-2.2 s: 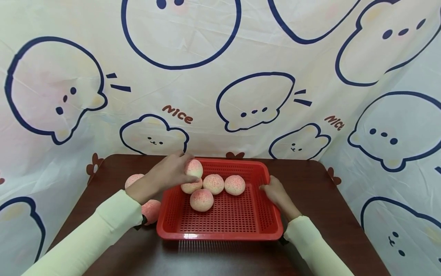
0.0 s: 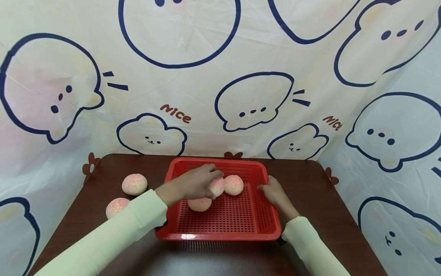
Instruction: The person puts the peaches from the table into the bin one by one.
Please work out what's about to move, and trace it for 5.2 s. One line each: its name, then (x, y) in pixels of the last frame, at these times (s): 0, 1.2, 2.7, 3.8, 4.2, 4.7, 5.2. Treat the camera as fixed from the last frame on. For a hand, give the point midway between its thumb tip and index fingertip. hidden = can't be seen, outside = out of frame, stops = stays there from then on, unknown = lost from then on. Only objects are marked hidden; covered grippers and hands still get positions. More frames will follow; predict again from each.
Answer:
pink and cream peach: (215, 186) (223, 197) (223, 203) stops
left hand: (215, 187) (224, 199) (223, 210) (223, 209) (223, 207) (219, 187) (203, 166)

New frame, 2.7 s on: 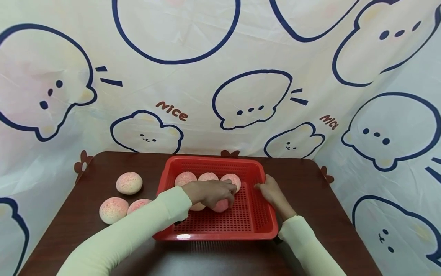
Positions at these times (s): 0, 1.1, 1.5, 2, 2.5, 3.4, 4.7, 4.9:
left hand: (221, 209) (220, 208) (220, 207) (216, 186) (200, 166) (174, 164) (146, 201) (144, 205)

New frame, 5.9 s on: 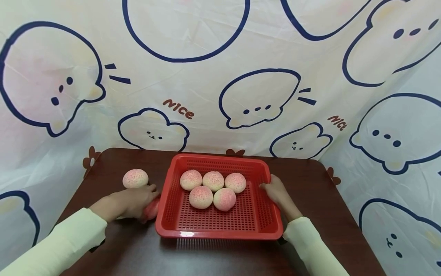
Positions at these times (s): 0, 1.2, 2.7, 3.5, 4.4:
mostly pink peach: (149, 209) (150, 196) (156, 178) (167, 174) (178, 177)
left hand: (149, 209) (151, 199) (154, 178) (168, 173) (179, 179)

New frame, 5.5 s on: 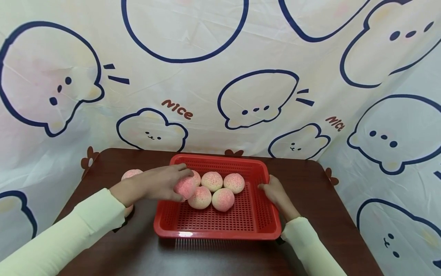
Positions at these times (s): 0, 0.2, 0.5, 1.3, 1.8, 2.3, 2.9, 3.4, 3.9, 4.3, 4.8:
mostly pink peach: (185, 187) (187, 190) (187, 194) (187, 203) (186, 207) (185, 211) (185, 214) (185, 217) stops
left hand: (186, 188) (186, 191) (187, 194) (186, 202) (186, 207) (185, 211) stops

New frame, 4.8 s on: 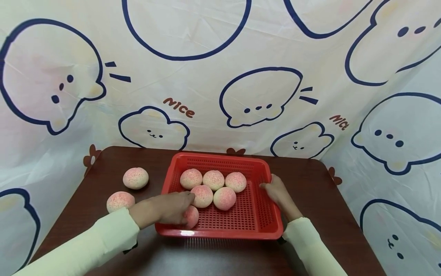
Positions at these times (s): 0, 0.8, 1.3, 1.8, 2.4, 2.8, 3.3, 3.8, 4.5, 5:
pink and cream peach: (136, 178) (136, 178) (136, 178) (138, 178) (139, 179) (139, 179) (139, 178) (140, 173) (141, 162) (148, 159)
left hand: (187, 212) (150, 165) (141, 174) (141, 179) (139, 180) (140, 180) (140, 180) (141, 172) (142, 163) (149, 159)

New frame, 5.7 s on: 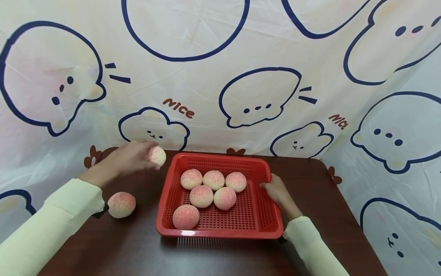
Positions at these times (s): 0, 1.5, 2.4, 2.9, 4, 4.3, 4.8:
pink and cream peach: (156, 156) (189, 167) (204, 181) (213, 189) (214, 207) (213, 210) (215, 213)
left hand: (155, 156) (190, 168) (205, 183) (214, 190) (215, 208) (214, 212) (215, 213)

